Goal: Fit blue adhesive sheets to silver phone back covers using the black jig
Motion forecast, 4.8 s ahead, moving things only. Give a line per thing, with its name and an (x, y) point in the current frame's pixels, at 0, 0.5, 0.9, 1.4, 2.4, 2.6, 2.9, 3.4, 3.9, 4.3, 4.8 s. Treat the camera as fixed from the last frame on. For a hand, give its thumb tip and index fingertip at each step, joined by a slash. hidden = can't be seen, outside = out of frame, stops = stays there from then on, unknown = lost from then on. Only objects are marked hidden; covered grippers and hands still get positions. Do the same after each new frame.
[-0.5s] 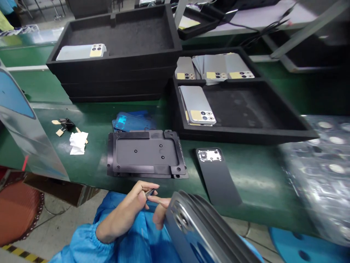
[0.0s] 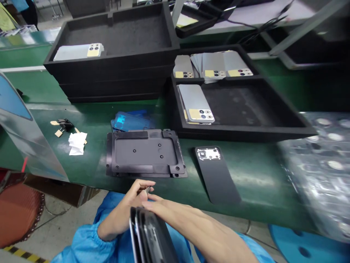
stack of silver phone back covers: (150, 237) (205, 199) (147, 205) (152, 204) (155, 206) (153, 205) (142, 204) (144, 209) (164, 215) (180, 214) (179, 213)
phone back cover with black inner side: (142, 204) (135, 218) (127, 215) (124, 220) (115, 221) (127, 220) (130, 217) (138, 211) (126, 219) (124, 220) (123, 218)
right hand: outside/(143, 204) (182, 256)/(167, 182) (145, 244)/(147, 189) (150, 245)/(145, 188) (161, 254)/(139, 189) (153, 247)/(141, 187) (138, 240)/(141, 186) (142, 250)/(141, 191) (168, 259)/(144, 201) (189, 260)/(157, 215) (189, 261)/(153, 212)

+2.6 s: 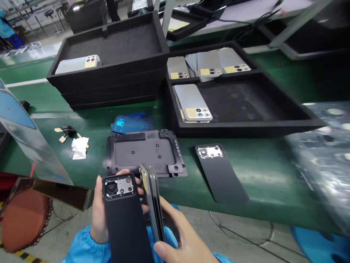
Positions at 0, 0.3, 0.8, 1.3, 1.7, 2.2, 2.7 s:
stack of silver phone back covers: (152, 205) (143, 205) (145, 210) (162, 214) (179, 213) (178, 213) (176, 213)
phone back cover with black inner side: (126, 219) (129, 216) (137, 210) (125, 218) (121, 217) (121, 217) (117, 219)
left hand: (103, 176)/(126, 172) (108, 185)/(120, 171) (106, 185)/(122, 172) (109, 178)/(131, 172) (114, 174)/(133, 172) (113, 173)/(132, 172) (115, 173)/(132, 175)
right hand: (150, 244)/(141, 188) (140, 240)/(142, 187) (143, 250)/(141, 192) (165, 255)/(143, 201) (188, 259)/(157, 216) (188, 259)/(154, 212) (186, 259)/(154, 216)

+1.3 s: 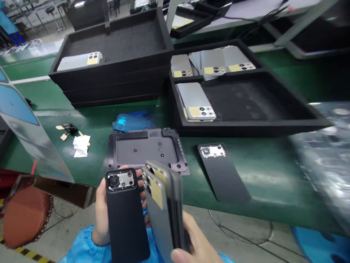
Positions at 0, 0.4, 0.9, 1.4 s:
stack of silver phone back covers: (164, 212) (181, 211) (181, 211) (178, 211)
phone back cover with black inner side: (127, 216) (124, 214) (123, 213) (119, 216)
left hand: (111, 176)/(133, 170) (116, 171)/(136, 169) stops
right hand: (168, 252)/(145, 199) (190, 256)/(159, 213) (190, 256)/(156, 210) (189, 256)/(155, 214)

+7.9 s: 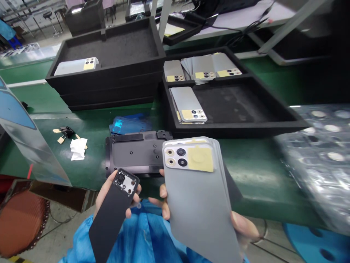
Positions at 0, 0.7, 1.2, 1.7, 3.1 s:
stack of silver phone back covers: (199, 199) (197, 198) (196, 199) (194, 198) (190, 181)
phone back cover with black inner side: (114, 214) (113, 214) (112, 215) (112, 217) (70, 182)
left hand: (121, 172)/(132, 177) (122, 172)/(133, 178) (122, 174)/(132, 179) (116, 175)/(125, 184) (85, 151)/(93, 147)
right hand: (235, 211)/(170, 170) (232, 210)/(172, 171) (232, 211)/(170, 172) (229, 212)/(170, 172) (212, 206)/(165, 178)

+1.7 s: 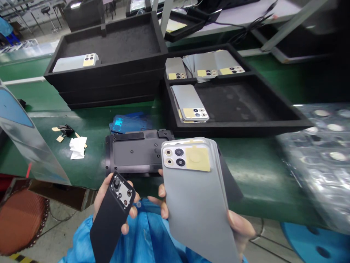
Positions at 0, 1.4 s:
stack of silver phone back covers: (197, 199) (191, 181)
phone back cover with black inner side: (112, 217) (70, 182)
left hand: (116, 175)/(126, 184) (84, 150)/(93, 145)
right hand: (235, 213)/(172, 172) (214, 206)/(166, 177)

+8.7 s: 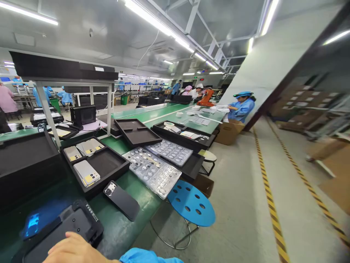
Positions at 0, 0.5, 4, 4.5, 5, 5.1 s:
blue adhesive sheet: hidden hidden (69, 218) (83, 231) (69, 246) (66, 249)

